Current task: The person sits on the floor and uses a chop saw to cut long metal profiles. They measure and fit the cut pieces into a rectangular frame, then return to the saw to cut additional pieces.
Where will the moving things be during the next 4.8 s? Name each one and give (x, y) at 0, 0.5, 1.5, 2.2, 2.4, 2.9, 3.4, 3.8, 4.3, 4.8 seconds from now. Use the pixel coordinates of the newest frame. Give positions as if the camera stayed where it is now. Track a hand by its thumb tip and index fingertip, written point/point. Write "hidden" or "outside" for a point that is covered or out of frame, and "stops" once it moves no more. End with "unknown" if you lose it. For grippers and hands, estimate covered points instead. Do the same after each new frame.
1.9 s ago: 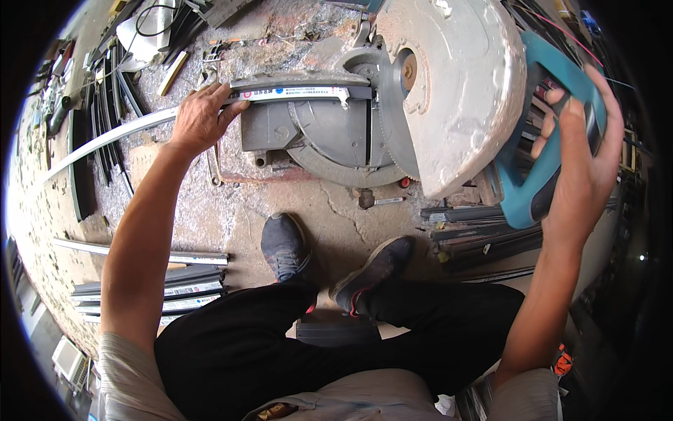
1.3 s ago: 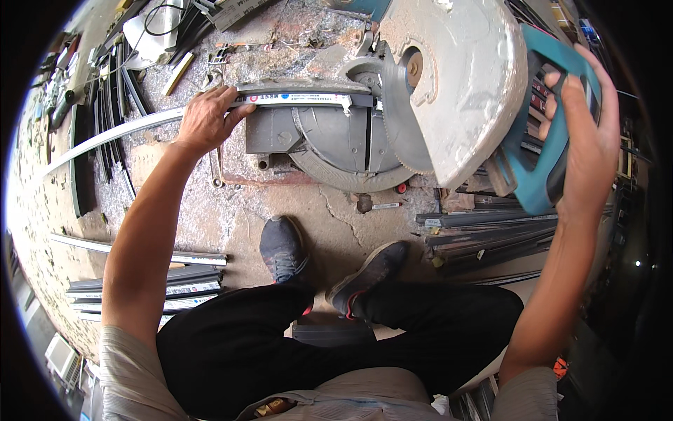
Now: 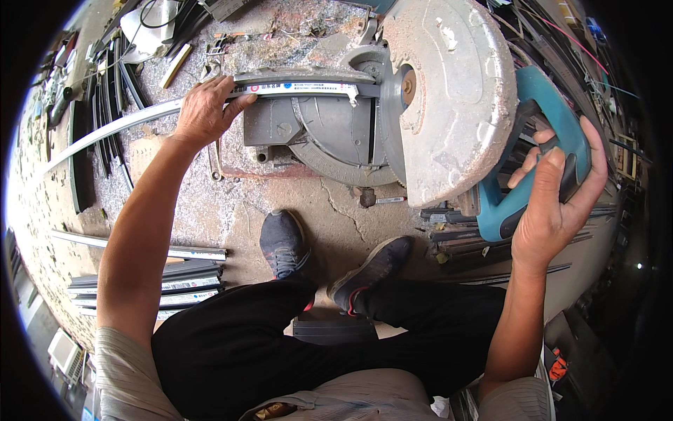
chop saw with grey guard and teal handle: (461, 107) (460, 107) (472, 98) (468, 102) (467, 102) (467, 103) (465, 104) (464, 104) (459, 106) (453, 109)
right hand: (553, 150)/(578, 120) (553, 149)/(576, 121) (566, 121)/(584, 91) (565, 128)/(583, 98) (564, 132)/(581, 101) (562, 135)/(582, 102) (561, 136)/(582, 106) (559, 139)/(581, 110) (555, 146)/(577, 120) (545, 158)/(573, 129)

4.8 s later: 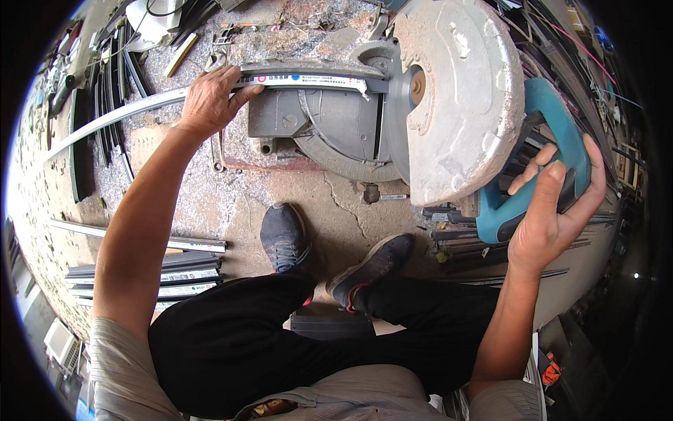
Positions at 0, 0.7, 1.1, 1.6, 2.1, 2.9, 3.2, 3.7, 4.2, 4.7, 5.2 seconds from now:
long metal profile with white printed film: (178, 96) (178, 96) (178, 97) (177, 98) (159, 139) hidden hidden (20, 180) hidden hidden hidden
chop saw with grey guard and teal handle: (468, 108) (460, 112) (448, 118) (500, 55) hidden hidden hidden hidden hidden hidden hidden
left hand: (263, 89)/(232, 87) (263, 89)/(232, 87) (263, 89)/(234, 86) (261, 94)/(237, 86) (241, 161)/(227, 136) unknown
right hand: (553, 163)/(580, 136) (537, 175)/(569, 154) (513, 190)/(553, 174) (590, 45)/(585, 27) unknown

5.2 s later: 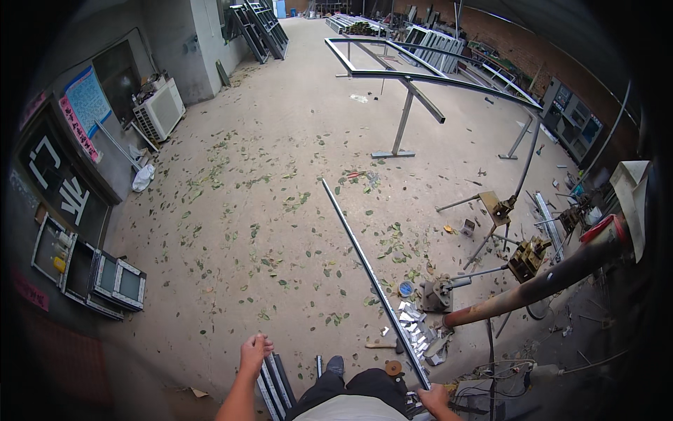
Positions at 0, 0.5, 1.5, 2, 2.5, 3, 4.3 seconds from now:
long metal profile with white printed film: (374, 281) (352, 202) (326, 88) (334, 58) (345, 54) stops
left hand: (259, 337)/(268, 341) (266, 328)/(272, 336) (250, 146)/(253, 154) (270, 154)/(266, 159) (289, 104)/(289, 109) (317, 74)/(316, 79) (346, 63)/(347, 65)
right hand: (419, 392)/(427, 394) (409, 300)/(416, 304) (355, 131)/(361, 138) (354, 86)/(358, 96) (358, 78)/(362, 85) (356, 74)/(361, 80) (352, 74)/(356, 78)

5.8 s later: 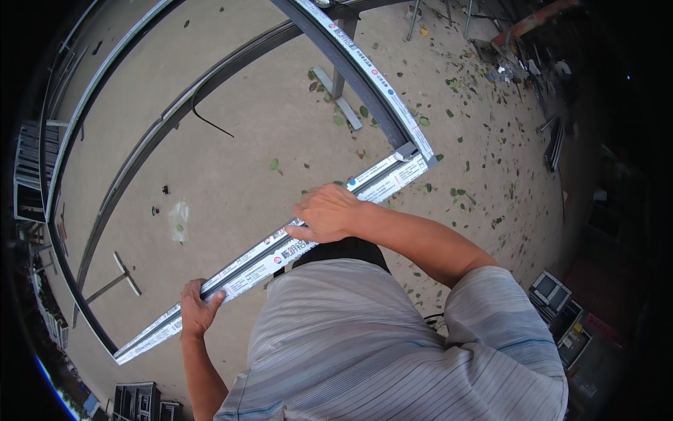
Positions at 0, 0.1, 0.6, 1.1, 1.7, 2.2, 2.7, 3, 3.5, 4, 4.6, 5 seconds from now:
long metal profile with white printed film: (267, 244) (269, 243) (268, 242) (266, 242) (266, 242) (269, 240) (271, 240) (270, 240) (268, 240) (253, 254) (260, 247) (235, 264)
right hand: (291, 232)/(312, 218) (290, 235)/(312, 219) (304, 257)/(310, 217) (325, 210)/(330, 181) (397, 150)/(403, 152) (329, 173)/(332, 146) (341, 218)/(341, 197) (337, 223)/(340, 198) (356, 187)/(362, 182) (365, 189)/(367, 179) (292, 249)/(294, 229) (298, 243)/(301, 220)

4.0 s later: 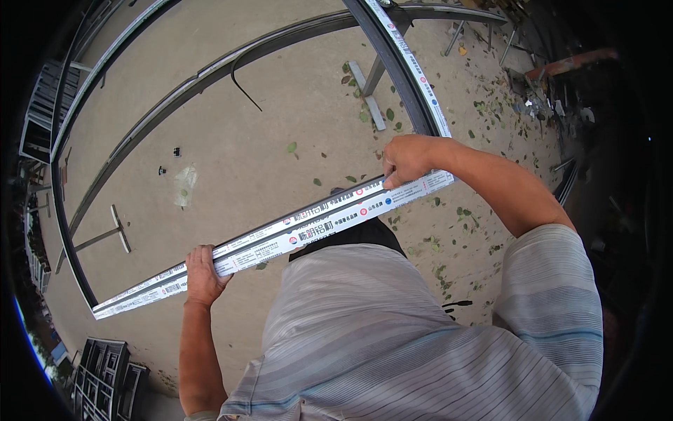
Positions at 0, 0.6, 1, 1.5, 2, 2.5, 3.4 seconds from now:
long metal profile with white printed film: (265, 230) (272, 225) (243, 238) (204, 260) (158, 270) (141, 275) (138, 280)
left hand: (232, 269)/(213, 250) (227, 264)/(211, 246) (236, 261)/(217, 243) (195, 280)/(179, 269) (206, 265)/(192, 259) (163, 282)/(151, 278) (127, 300)/(118, 296)
right hand: (390, 188)/(393, 179) (306, 234)/(312, 214) (312, 228)/(320, 206) (331, 233)/(317, 201) (239, 249)/(224, 234) (249, 241)/(233, 226) (206, 266)/(187, 252)

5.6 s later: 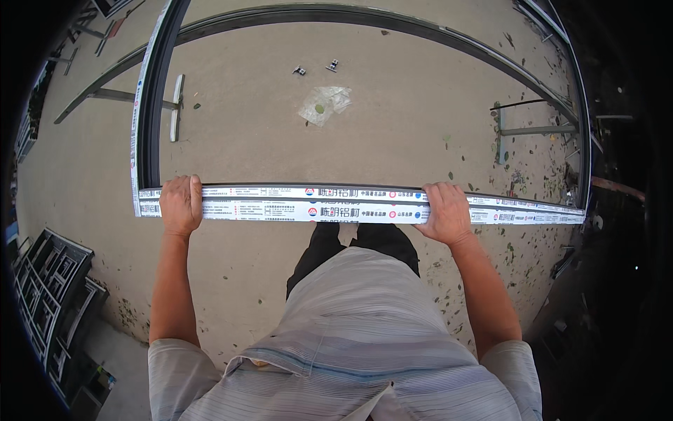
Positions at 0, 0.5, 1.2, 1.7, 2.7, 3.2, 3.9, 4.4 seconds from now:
long metal profile with white printed film: (373, 194) (451, 192) (514, 189) (536, 194) (567, 210) (576, 210) (576, 204) (575, 205)
left hand: (196, 177)/(194, 192) (345, 178)/(332, 180) (477, 192)/(457, 184) (538, 199)/(522, 192) (567, 201)/(556, 200) (573, 204)/(562, 208) (565, 205)/(562, 210) (568, 200)/(566, 208)
right hand: (410, 216)/(426, 191) (392, 214)/(406, 191) (508, 261)/(513, 257) (467, 284)/(464, 284) (530, 285)/(528, 286) (547, 249)/(543, 250) (569, 199)/(567, 197) (579, 126)/(583, 112)

